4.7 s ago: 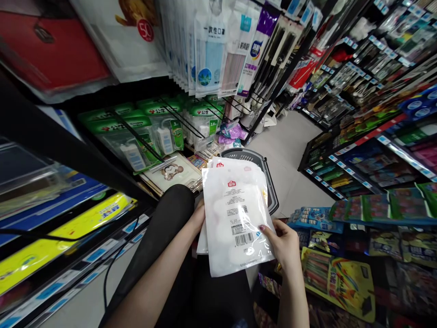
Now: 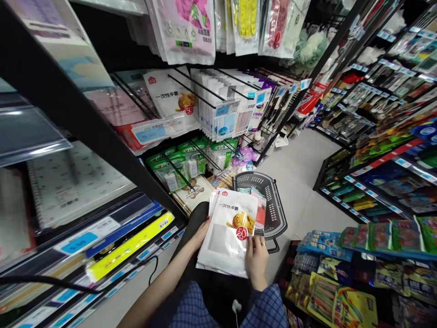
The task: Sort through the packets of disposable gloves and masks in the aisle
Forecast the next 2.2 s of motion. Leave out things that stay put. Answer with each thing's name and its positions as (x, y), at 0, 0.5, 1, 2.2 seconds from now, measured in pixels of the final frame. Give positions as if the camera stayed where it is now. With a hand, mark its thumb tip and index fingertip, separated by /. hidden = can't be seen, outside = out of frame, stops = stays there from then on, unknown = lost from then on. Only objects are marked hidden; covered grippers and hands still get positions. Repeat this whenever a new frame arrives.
stack of white disposable glove packets: (213, 228) (209, 232) (226, 234) (209, 228)
white disposable glove packet: (231, 231) (229, 230) (275, 232) (231, 235)
left hand: (211, 219)/(216, 220) (213, 221)/(216, 223) (217, 227)/(218, 222) (218, 231)/(218, 221)
right hand: (250, 239)/(248, 242) (247, 239)/(249, 246) (279, 236)/(285, 250) (245, 241)/(251, 244)

